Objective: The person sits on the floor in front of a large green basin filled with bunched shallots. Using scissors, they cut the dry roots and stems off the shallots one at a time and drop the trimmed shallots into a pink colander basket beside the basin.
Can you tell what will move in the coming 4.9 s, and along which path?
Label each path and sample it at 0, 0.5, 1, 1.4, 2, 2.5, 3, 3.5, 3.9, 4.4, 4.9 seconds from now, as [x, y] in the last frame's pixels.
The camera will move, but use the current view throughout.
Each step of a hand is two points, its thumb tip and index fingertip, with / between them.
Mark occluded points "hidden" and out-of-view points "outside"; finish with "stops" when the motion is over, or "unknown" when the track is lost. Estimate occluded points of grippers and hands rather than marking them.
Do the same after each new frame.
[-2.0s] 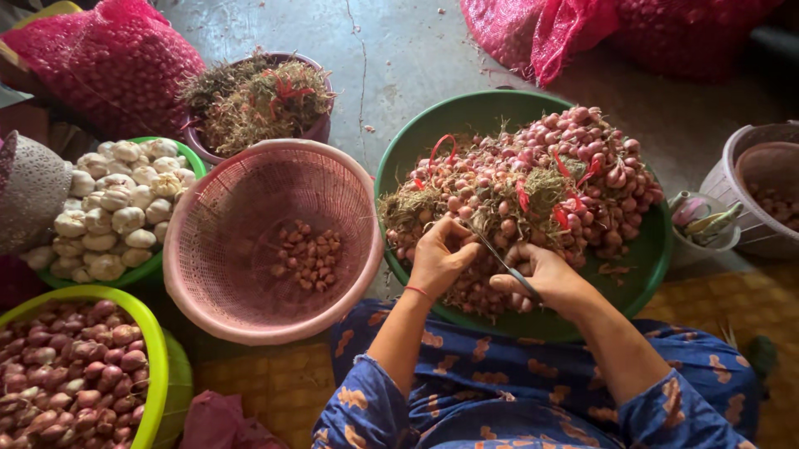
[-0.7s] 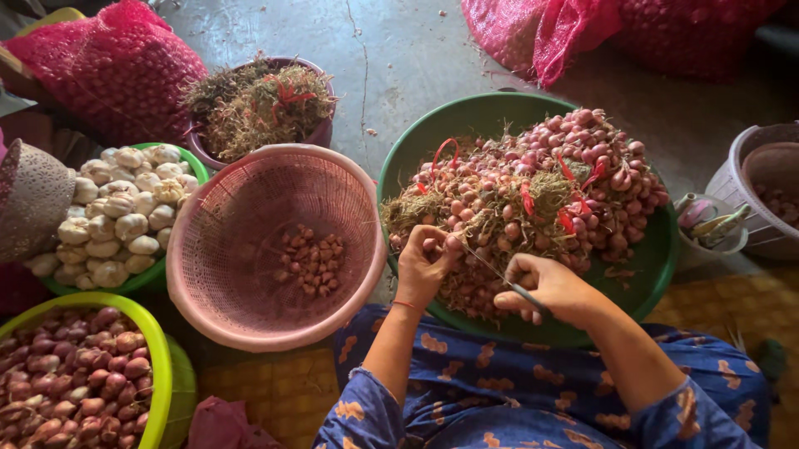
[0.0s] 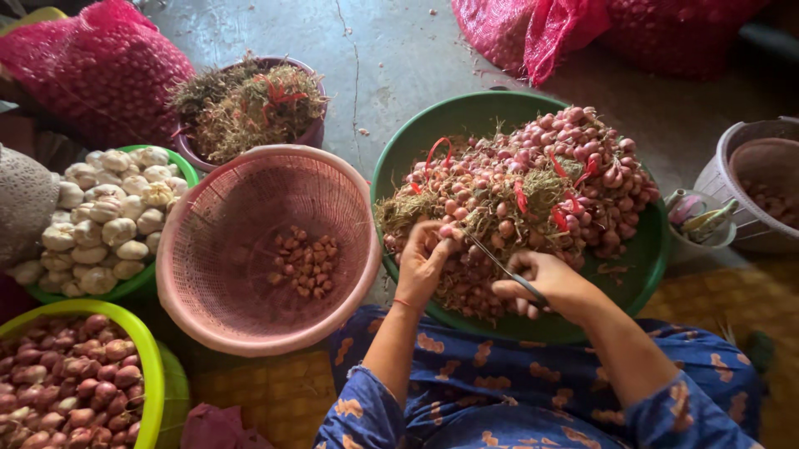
scissors with dark handles: [509, 273] [501, 267] [529, 280] [517, 284] [514, 284] [533, 284] [517, 283] [535, 251] [544, 264] [530, 258] [529, 266]
left hand: [450, 240]/[444, 228] [441, 241]/[443, 232] [469, 251]/[461, 249] [475, 258]/[467, 256] [481, 264]/[472, 260] [467, 244]/[459, 237] [474, 252]/[467, 247] [445, 212]/[432, 199] [495, 216]/[484, 207] [489, 225]/[482, 222] [471, 208]/[467, 210]
right hand: [496, 288]/[508, 286] [489, 279]/[497, 274] [518, 298]/[525, 284] [509, 303]/[516, 292] [500, 298]/[511, 287] [522, 303]/[530, 291] [496, 288]/[507, 274] [517, 263]/[524, 251] [535, 281]/[537, 274] [517, 268]/[515, 256] [516, 278]/[524, 275]

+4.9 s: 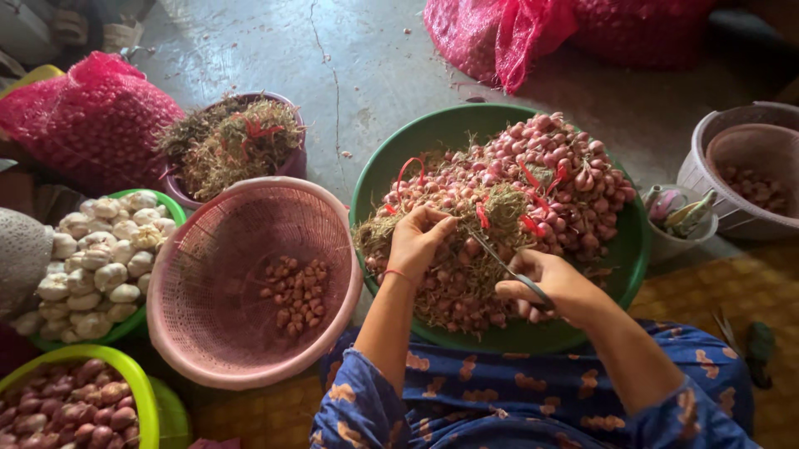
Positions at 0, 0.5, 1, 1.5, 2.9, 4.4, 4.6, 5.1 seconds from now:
scissors with dark handles: [513, 273] [516, 259] [518, 278] [495, 269] [502, 279] [535, 279] [462, 268] [522, 225]
left hand: [453, 220]/[450, 222] [450, 229]/[455, 229] [467, 242]/[454, 240] [462, 242]/[455, 244] [465, 262]/[454, 257] [468, 254]/[465, 252] [425, 241]/[423, 238] [474, 266]/[463, 233]
right hand: [501, 287]/[510, 282] [506, 273]/[512, 268] [510, 294]/[516, 290] [487, 278]/[483, 270] [493, 293]/[503, 285] [514, 293]/[514, 272] [450, 286]/[447, 258] [495, 218]/[537, 184]

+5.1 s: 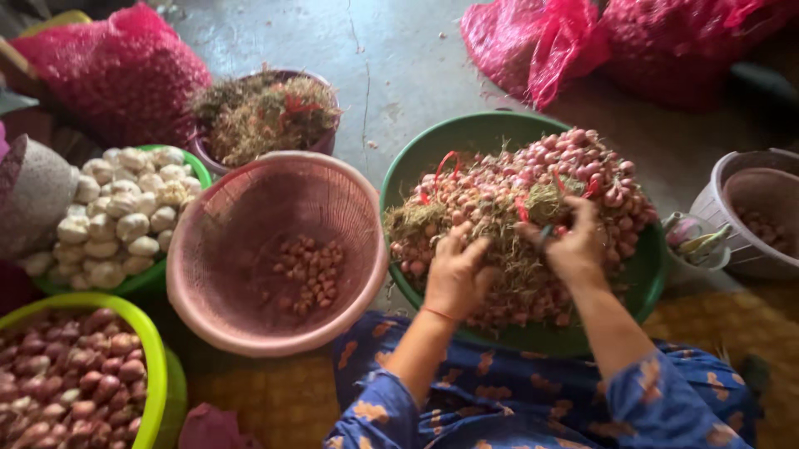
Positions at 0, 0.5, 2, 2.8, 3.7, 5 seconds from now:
scissors with dark handles: [544, 234] hidden [536, 289] [543, 296] [513, 291] [515, 289]
left hand: [493, 268]/[487, 235] [520, 291]/[517, 274] [484, 244]/[477, 232] [487, 266]/[474, 263] [474, 258]/[474, 261] [479, 264]/[474, 260]
right hand: [519, 225]/[563, 196] [526, 233]/[537, 194] [526, 303]/[534, 295] [531, 313]/[537, 299] [497, 300]/[509, 291] [500, 301]/[513, 294]

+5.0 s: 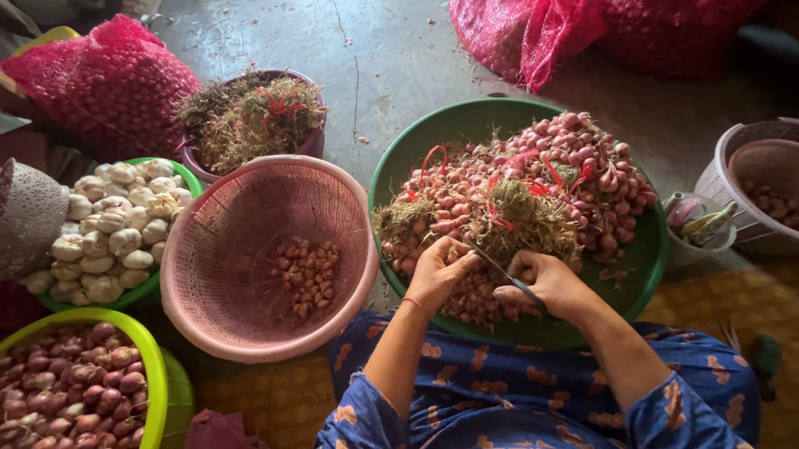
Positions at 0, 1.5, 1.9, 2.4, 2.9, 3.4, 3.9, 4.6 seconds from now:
scissors with dark handles: [512, 279] [519, 278] [499, 262] [523, 284] [526, 280] [559, 283] [516, 264] [535, 277]
left hand: [475, 255]/[470, 252] [468, 215]/[462, 207] [472, 239]/[462, 235] [478, 246]/[466, 236] [478, 242]/[470, 229] [489, 233]/[482, 226] [489, 247]/[478, 234] [483, 238]/[478, 231]
right hand: [497, 293]/[510, 284] [506, 291]/[508, 276] [485, 272]/[493, 267] [511, 299]/[518, 288] [511, 292]/[517, 286] [549, 299]/[556, 289] [508, 277]/[515, 277] [520, 288]/[527, 280]

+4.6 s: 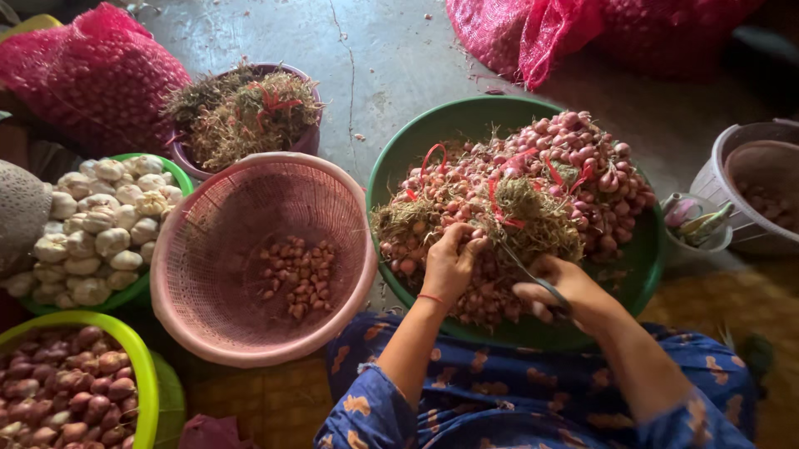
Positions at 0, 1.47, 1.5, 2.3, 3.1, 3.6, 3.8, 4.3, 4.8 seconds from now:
scissors with dark handles: [533, 277] [528, 296] [523, 293] [516, 289] [494, 280] [532, 239] [548, 222] [591, 177] [563, 265]
shallot bunch tied with red string: [516, 212] [516, 212] [516, 212] [516, 212] [516, 212] [496, 207] [512, 197] [524, 208] [515, 211]
left hand: [482, 239]/[476, 231] [476, 260]/[469, 254] [476, 261]/[470, 255] [462, 248]/[452, 242] [375, 243]/[347, 224] [500, 259]/[490, 220] [501, 254]/[490, 210] [514, 278]/[502, 236] [494, 234]/[494, 216]
right hand: [518, 289]/[525, 281] [513, 310]/[517, 298] [511, 309]/[514, 295] [501, 303]/[510, 288] [469, 285]/[480, 261] [486, 208]/[526, 166] [506, 192]/[529, 161] [528, 209]/[538, 178] [543, 282]/[552, 258]

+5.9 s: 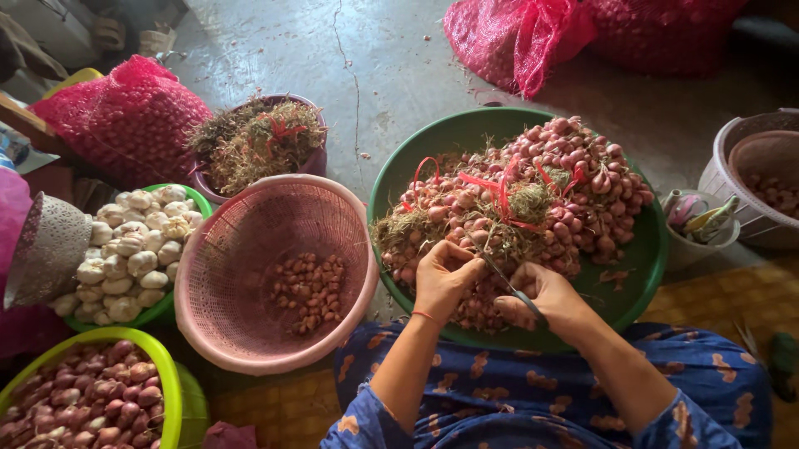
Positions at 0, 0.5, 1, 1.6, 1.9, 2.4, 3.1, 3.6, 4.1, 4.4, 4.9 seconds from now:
scissors with dark handles: [513, 291] [538, 293] [523, 281] [534, 279] [527, 280] [551, 290] [527, 288] [420, 298] [534, 304] [509, 289] [530, 293]
left hand: [479, 260]/[470, 260] [479, 241]/[481, 227] [482, 239]/[481, 238] [482, 230]/[473, 220] [487, 245]/[473, 240] [497, 249]/[486, 234] [494, 261]/[483, 255] [338, 260]/[303, 240] [469, 262]/[462, 254] [467, 260]/[459, 250] [477, 258]/[466, 255]
right hand: [499, 301]/[510, 290] [524, 305]/[533, 298] [504, 288]/[509, 276] [517, 286]/[522, 278] [513, 292]/[515, 278] [536, 301]/[545, 290] [515, 300]/[514, 280] [407, 310]/[419, 292] [523, 321]/[532, 310] [492, 303]/[501, 292] [509, 302]/[524, 286]

